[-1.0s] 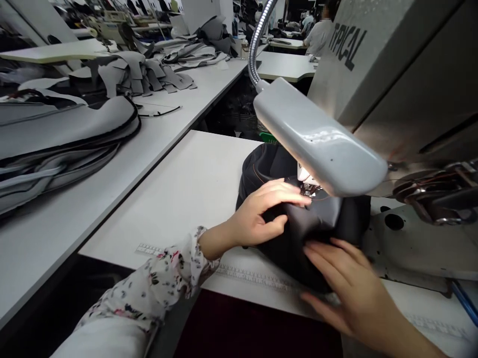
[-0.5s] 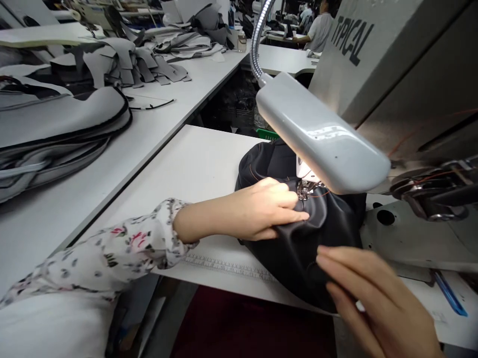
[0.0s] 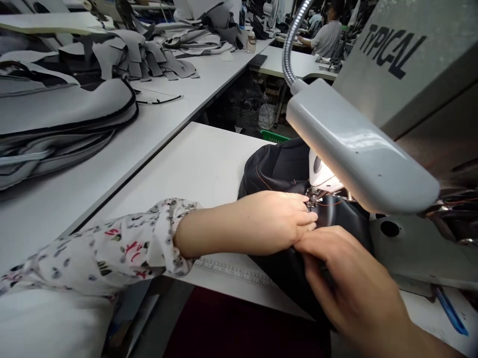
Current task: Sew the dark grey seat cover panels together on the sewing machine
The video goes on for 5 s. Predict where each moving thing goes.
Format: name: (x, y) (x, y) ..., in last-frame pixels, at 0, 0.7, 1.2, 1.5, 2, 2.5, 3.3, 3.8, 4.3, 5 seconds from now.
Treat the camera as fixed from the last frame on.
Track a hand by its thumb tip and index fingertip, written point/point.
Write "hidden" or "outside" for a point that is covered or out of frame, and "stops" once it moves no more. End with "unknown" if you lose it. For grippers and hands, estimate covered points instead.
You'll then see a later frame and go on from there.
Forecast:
dark grey seat cover with orange stripe: (299, 214) (292, 233) (298, 240) (297, 239) (299, 240) (303, 242) (290, 205) (296, 202) (279, 196) (273, 197)
left hand: (304, 229)/(307, 231) (294, 228)/(294, 239) (294, 236)/(309, 242) (292, 230)/(308, 239) (296, 226)/(295, 238) (310, 234)/(305, 232) (318, 248)/(320, 221) (320, 246)/(321, 219) (301, 221)/(309, 224) (304, 222)/(311, 226)
right hand: (316, 254)/(298, 247) (305, 272)/(298, 233) (328, 244)/(312, 232) (333, 246)/(311, 230) (331, 237)/(311, 225) (336, 220)/(318, 213) (342, 209)/(321, 207) unknown

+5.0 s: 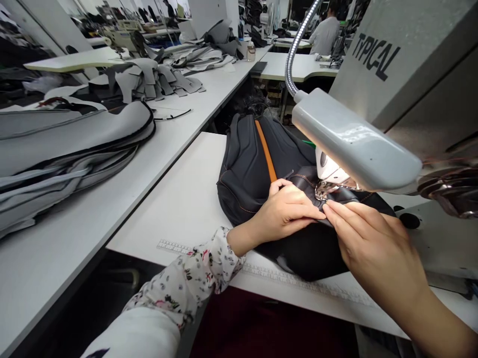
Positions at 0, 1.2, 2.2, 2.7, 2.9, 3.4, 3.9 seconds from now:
dark grey seat cover with orange stripe: (284, 194) (284, 192) (274, 219) (280, 209) (286, 208) (284, 204) (282, 197)
left hand: (316, 216)/(323, 219) (324, 217)/(334, 211) (252, 259)/(255, 251) (380, 309)/(325, 226) (386, 318)/(327, 227) (368, 288)/(331, 225) (353, 280)/(337, 222)
right hand: (344, 226)/(324, 209) (345, 201)/(328, 195) (327, 261)/(312, 248) (353, 290)/(338, 285) unknown

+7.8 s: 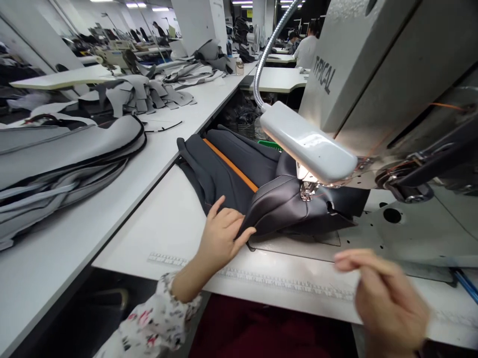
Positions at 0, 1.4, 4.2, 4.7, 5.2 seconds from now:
dark grey seat cover with orange stripe: (261, 189) (279, 205) (251, 213) (250, 217) (265, 218)
left hand: (249, 225)/(243, 222) (321, 270)/(302, 231) (311, 302)/(297, 238) (339, 317)/(311, 235) outside/(309, 243)

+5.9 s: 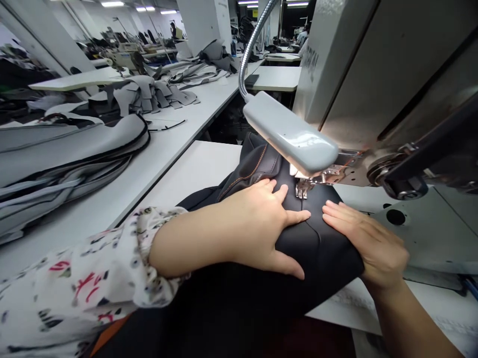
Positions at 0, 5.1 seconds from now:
dark grey seat cover with orange stripe: (261, 259) (233, 204)
left hand: (301, 279)/(309, 212) (283, 231)/(301, 223)
right hand: (344, 233)/(324, 219) (337, 259)/(361, 233)

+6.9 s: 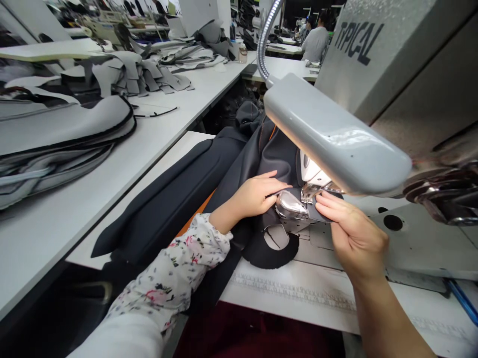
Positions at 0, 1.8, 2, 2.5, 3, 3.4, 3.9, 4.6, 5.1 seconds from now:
dark grey seat cover with orange stripe: (224, 189) (229, 191) (251, 186) stops
dark grey seat cover with orange stripe and light grey backing: (61, 124) hidden (38, 285) (25, 350) hidden hidden (222, 250) (218, 241) (218, 239)
left hand: (276, 193)/(290, 189) (76, 266)/(109, 237) (180, 288)/(193, 275) unknown
right hand: (332, 217)/(315, 207) (201, 264)/(197, 235) (220, 285)/(211, 261) (267, 306)/(254, 295) outside/(335, 313) (293, 339)/(267, 301) unknown

